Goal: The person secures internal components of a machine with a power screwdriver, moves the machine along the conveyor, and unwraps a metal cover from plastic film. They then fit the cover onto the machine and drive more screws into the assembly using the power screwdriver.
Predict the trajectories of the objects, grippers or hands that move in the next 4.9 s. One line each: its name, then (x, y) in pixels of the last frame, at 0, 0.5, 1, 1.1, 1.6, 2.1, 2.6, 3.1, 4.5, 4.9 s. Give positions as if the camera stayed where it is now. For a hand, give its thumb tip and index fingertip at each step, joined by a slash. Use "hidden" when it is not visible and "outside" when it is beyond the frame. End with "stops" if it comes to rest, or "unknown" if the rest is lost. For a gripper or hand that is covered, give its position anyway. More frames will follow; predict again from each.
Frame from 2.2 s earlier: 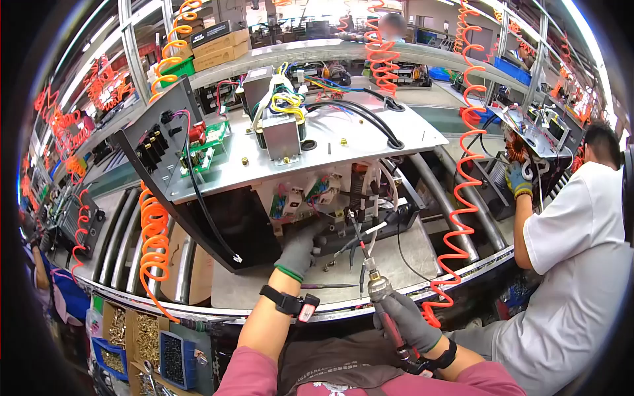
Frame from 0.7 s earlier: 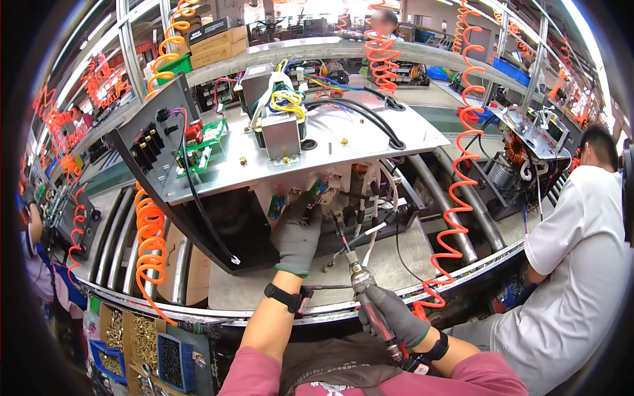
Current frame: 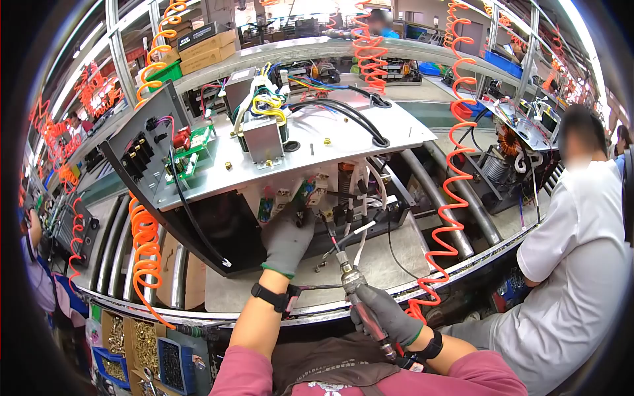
pneumatic power screwdriver: (359, 297) (359, 293) (358, 295) (357, 294) (355, 296) (351, 298) (352, 295) (347, 289) (331, 287) (332, 291)
left hand: (309, 211)/(300, 207) (303, 242)/(291, 225) (318, 243)/(322, 242) (319, 240)/(325, 240) (320, 220)/(322, 211) (314, 213)/(320, 217) (323, 214)/(323, 207) (326, 203)/(330, 211) (325, 226)/(320, 229) (327, 203)/(321, 207)
right hand: (359, 285)/(348, 300) (360, 281)/(349, 298) (358, 281)/(346, 299) (356, 282)/(349, 299) (357, 284)/(345, 300) (355, 282)/(342, 302) (356, 276)/(342, 299) (353, 266)/(334, 289) (330, 274)/(317, 288) (327, 276)/(317, 289)

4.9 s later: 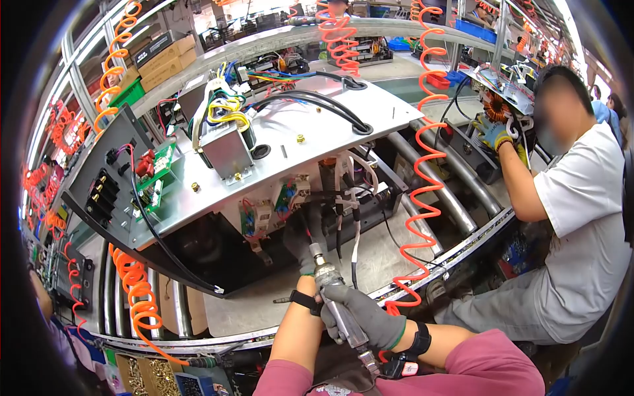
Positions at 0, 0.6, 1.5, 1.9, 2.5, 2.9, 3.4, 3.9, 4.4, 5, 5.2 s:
pneumatic power screwdriver: (336, 301) (335, 301) (387, 316) (393, 311) (392, 312) (393, 312) (402, 303) (396, 307) (402, 307) (373, 283) (371, 280)
left hand: (314, 202)/(308, 207) (313, 211)/(307, 215) (320, 212)/(320, 209) (317, 209)/(321, 206) (338, 237)/(321, 202) (315, 233)/(324, 209) (306, 219)/(311, 202) (319, 220)/(312, 211) (315, 214)/(310, 211) (324, 213)/(307, 211) (319, 211)/(307, 210)
right hand: (327, 287)/(319, 302) (328, 285)/(319, 303) (384, 306)/(375, 316) (390, 304)/(380, 311) (389, 305)/(380, 311) (389, 306)/(383, 316) (400, 291)/(392, 305) (392, 298)/(385, 309) (398, 294)/(391, 306) (369, 268)/(360, 284) (366, 266)/(360, 278)

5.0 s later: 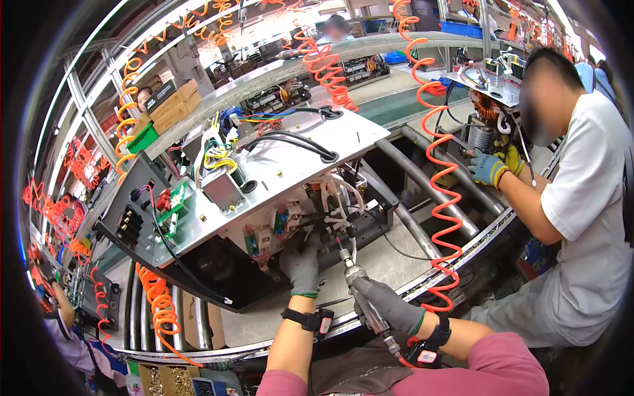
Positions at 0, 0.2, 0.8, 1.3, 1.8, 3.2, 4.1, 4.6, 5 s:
pneumatic power screwdriver: (362, 293) (361, 290) (363, 281) (371, 278) (378, 285) (391, 300) (404, 298) (402, 301) (400, 302)
left hand: (317, 232)/(304, 232) (313, 231)/(305, 231) (310, 243)/(302, 234) (297, 252)/(293, 238) (293, 258)/(286, 249) (277, 244)/(277, 245) (278, 246)/(267, 248) (275, 243)/(260, 242) (275, 240)/(260, 242)
right hand: (356, 278)/(351, 294) (353, 277)/(351, 289) (354, 264)/(351, 277) (364, 259)/(361, 272) (370, 270)/(368, 282) (388, 295)/(386, 305) (402, 293)/(396, 303) (397, 297)/(394, 305) (395, 299)/(393, 306)

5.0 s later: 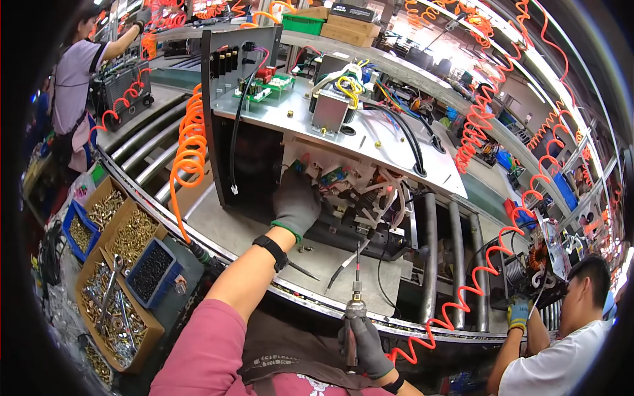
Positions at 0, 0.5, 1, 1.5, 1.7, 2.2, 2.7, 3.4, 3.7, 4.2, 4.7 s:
pneumatic power screwdriver: (354, 323) (345, 319) (338, 317) (308, 304) (299, 305) (285, 306) (297, 301) (307, 305) stops
small metal screw: (304, 249) (304, 249) (305, 247) (297, 214) (287, 213) (277, 210) (309, 208) (319, 216) stops
left hand: (315, 186)/(303, 177) (308, 191)/(301, 178) (310, 253)/(303, 245) (291, 212)/(296, 220) (284, 205)/(287, 217) (279, 204)/(284, 216) (290, 184)/(292, 190) (282, 198)/(282, 197) (283, 199)/(281, 189) (284, 194)/(281, 186) (288, 184)/(280, 191)
right hand: (355, 317)/(344, 321) (343, 315)/(338, 320) (333, 313)/(330, 309) (298, 302)/(299, 300) (287, 302)/(289, 298) (272, 303)/(277, 297) (289, 295)/(290, 295) (299, 300)/(297, 300) stops

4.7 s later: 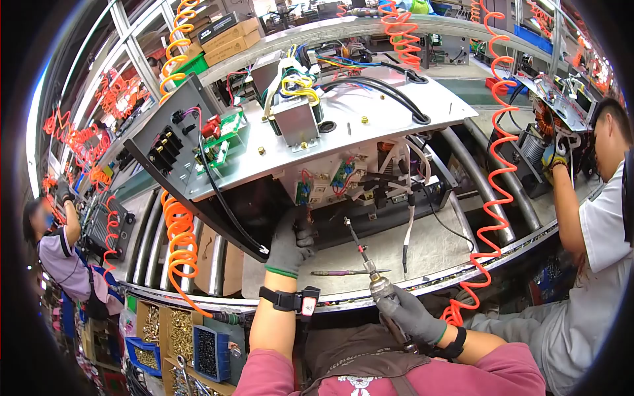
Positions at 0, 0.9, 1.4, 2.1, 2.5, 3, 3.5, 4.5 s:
pneumatic power screwdriver: (387, 302) (384, 306) (381, 306) (373, 305) (370, 305) (370, 302) (367, 287) (363, 283)
small metal screw: (348, 221) (342, 225) (338, 225) (324, 225) (327, 227) (333, 223) hidden hidden
left hand: (304, 209)/(301, 220) (311, 225)/(316, 231) (308, 222)/(314, 221) (311, 216)/(321, 224) (314, 220)/(317, 226) (324, 219)/(326, 221) (311, 207)/(323, 209) (308, 195)/(316, 195)
right hand: (379, 304)/(376, 298) (375, 307)/(373, 302) (372, 308)/(369, 299) (362, 308)/(362, 301) (361, 306)/(360, 307) (361, 302)/(360, 301) (359, 283)/(359, 289) (370, 253)/(340, 278)

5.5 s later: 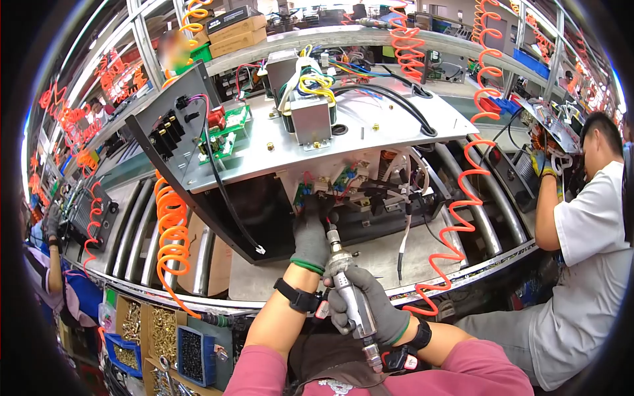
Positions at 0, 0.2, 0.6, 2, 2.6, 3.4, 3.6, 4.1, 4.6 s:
pneumatic power screwdriver: (349, 292) (349, 292) (349, 290) (383, 306) (390, 301) (411, 300) (415, 298) (424, 294) (418, 304)
white-sleeved cable: (404, 240) (404, 240) (404, 240) (404, 240) (404, 240) (404, 240) (404, 240) (405, 239) (376, 223)
left hand: (310, 194)/(326, 200) (310, 194)/(326, 201) (310, 193)/(323, 199) (347, 210)/(350, 206) (358, 207)/(366, 203) (354, 207)/(358, 204) (354, 206)/(359, 203) (406, 257)/(399, 240) (339, 228)/(338, 216)
right hand: (350, 266)/(326, 285) (349, 268)/(326, 285) (346, 267)/(327, 283) (379, 298)/(368, 308) (388, 294)/(376, 302) (408, 293)/(401, 302) (411, 291)/(402, 297) (426, 290)/(412, 294) (417, 298)/(405, 301)

